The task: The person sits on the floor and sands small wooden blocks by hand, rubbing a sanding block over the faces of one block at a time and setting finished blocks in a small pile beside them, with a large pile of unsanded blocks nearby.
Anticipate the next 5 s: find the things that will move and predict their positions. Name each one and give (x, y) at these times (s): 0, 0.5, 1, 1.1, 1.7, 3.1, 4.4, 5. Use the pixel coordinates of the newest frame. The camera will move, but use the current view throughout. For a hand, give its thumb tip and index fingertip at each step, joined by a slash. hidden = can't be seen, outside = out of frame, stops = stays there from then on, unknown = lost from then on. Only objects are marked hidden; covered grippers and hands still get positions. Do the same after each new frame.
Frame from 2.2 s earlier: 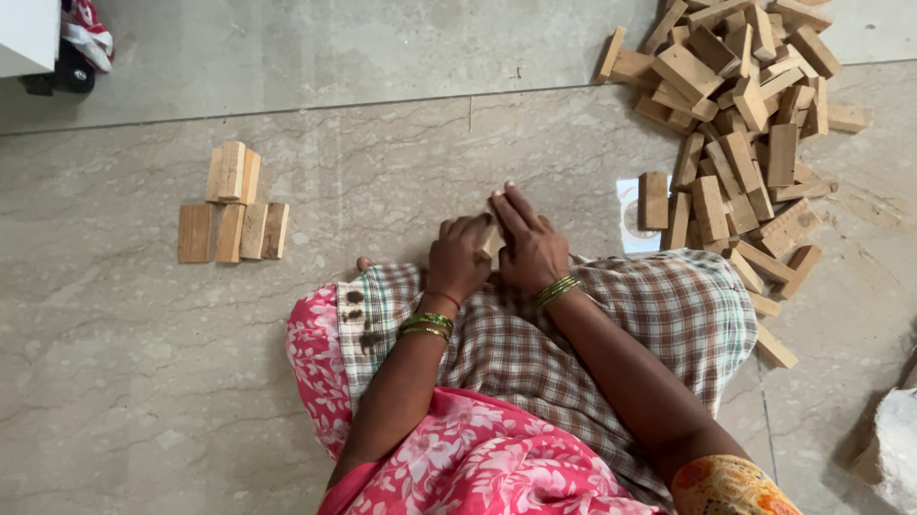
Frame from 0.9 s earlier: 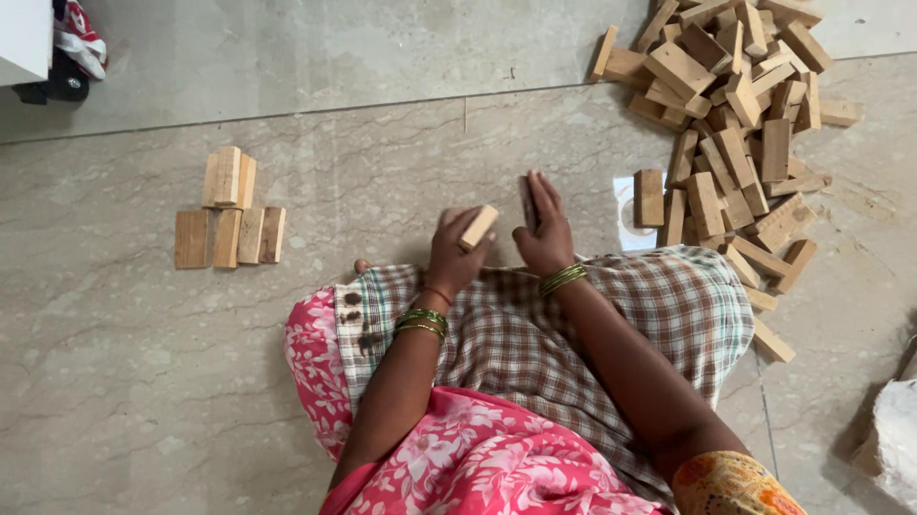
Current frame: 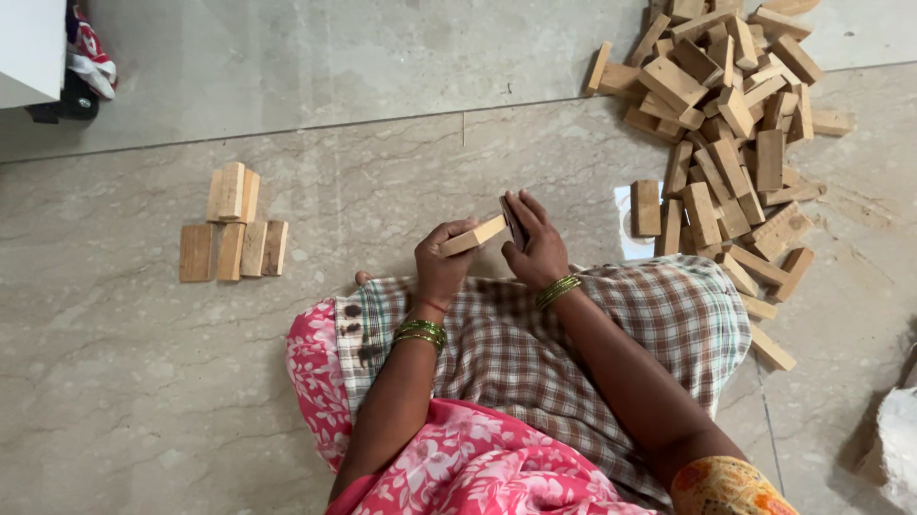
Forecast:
wooden block with one dark-stained face: (473, 237) (468, 239) (462, 240) (475, 240) (463, 237) (466, 227) (482, 238) (496, 235)
dark brown sandpaper piece: (512, 223) (507, 232) (497, 247) (514, 226) (499, 252) (472, 247) (518, 217) (518, 206)
left hand: (484, 241)/(475, 225) (482, 236)/(476, 221) (477, 236)/(473, 222) (483, 242)/(480, 227) (474, 236)/(473, 221) (435, 234)/(481, 212) (460, 225)/(487, 218) (497, 258)/(491, 210)
right hand: (509, 246)/(505, 191) (508, 254)/(491, 198) (507, 266)/(477, 215) (518, 257)/(494, 205) (510, 267)/(474, 221) (488, 276)/(457, 249) (517, 255)/(511, 191) (532, 237)/(502, 194)

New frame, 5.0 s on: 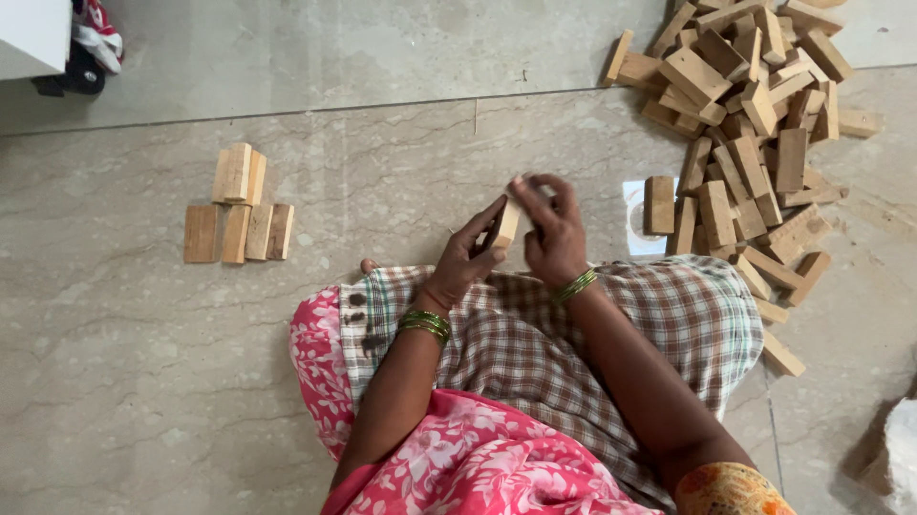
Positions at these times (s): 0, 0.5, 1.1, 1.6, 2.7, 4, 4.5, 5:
wooden block with one dark-stained face: (504, 226) (496, 235) (495, 244) (492, 237) (477, 210) (476, 225) (481, 223) (484, 228)
dark brown sandpaper piece: (527, 197) (541, 202) (528, 192) (540, 187) (537, 193) (511, 230) (511, 210) (509, 218)
left hand: (504, 250)/(500, 200) (492, 234)/(502, 199) (482, 223)/(496, 209) (474, 216)/(494, 207) (469, 212)/(475, 199) (459, 215)/(482, 198) (458, 207)/(487, 196) (467, 213)/(493, 192)
right hand: (540, 230)/(512, 184) (549, 229)/(530, 171) (536, 220)/(506, 194) (546, 221)/(522, 183) (544, 221)/(519, 189) (507, 258)/(496, 210) (501, 239)/(496, 211) (501, 242)/(497, 214)

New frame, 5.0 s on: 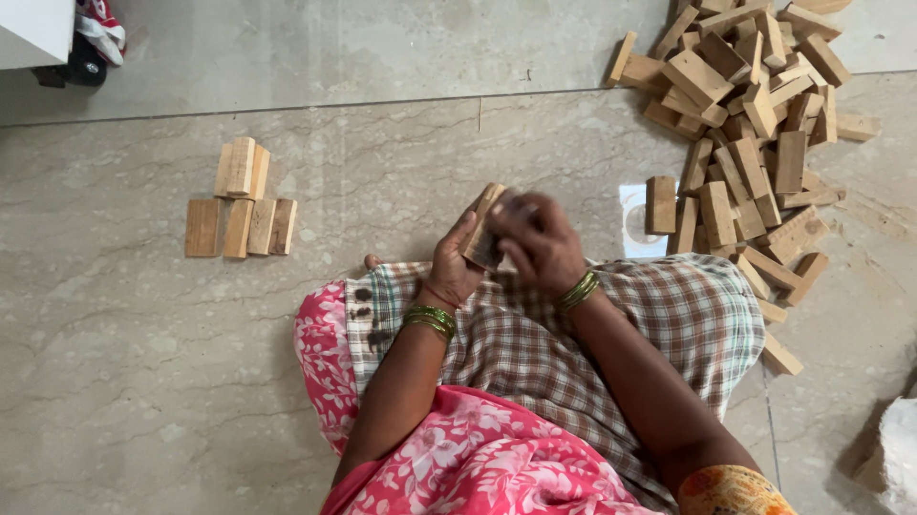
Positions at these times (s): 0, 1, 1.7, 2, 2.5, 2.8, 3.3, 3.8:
wooden block with one dark-stained face: (486, 226) (477, 216) (460, 209) (464, 211) (470, 210) (484, 217) (478, 216) (495, 226)
dark brown sandpaper piece: (512, 216) (489, 237) (494, 240) (524, 195) (517, 228) (525, 223) (522, 223) (526, 212)
left hand: (469, 211)/(495, 191) (450, 205)/(476, 185) (430, 203)/(452, 180) (432, 202)/(459, 182) (478, 224)/(433, 191) (495, 235)/(458, 192) (493, 231)/(455, 189) (504, 251)/(477, 202)
right hand: (504, 240)/(500, 213) (488, 264)/(476, 237) (497, 263)/(482, 242) (522, 215)/(518, 189) (528, 214)/(513, 193) (538, 206)/(512, 203) (536, 205)/(510, 194) (542, 201)/(517, 195)

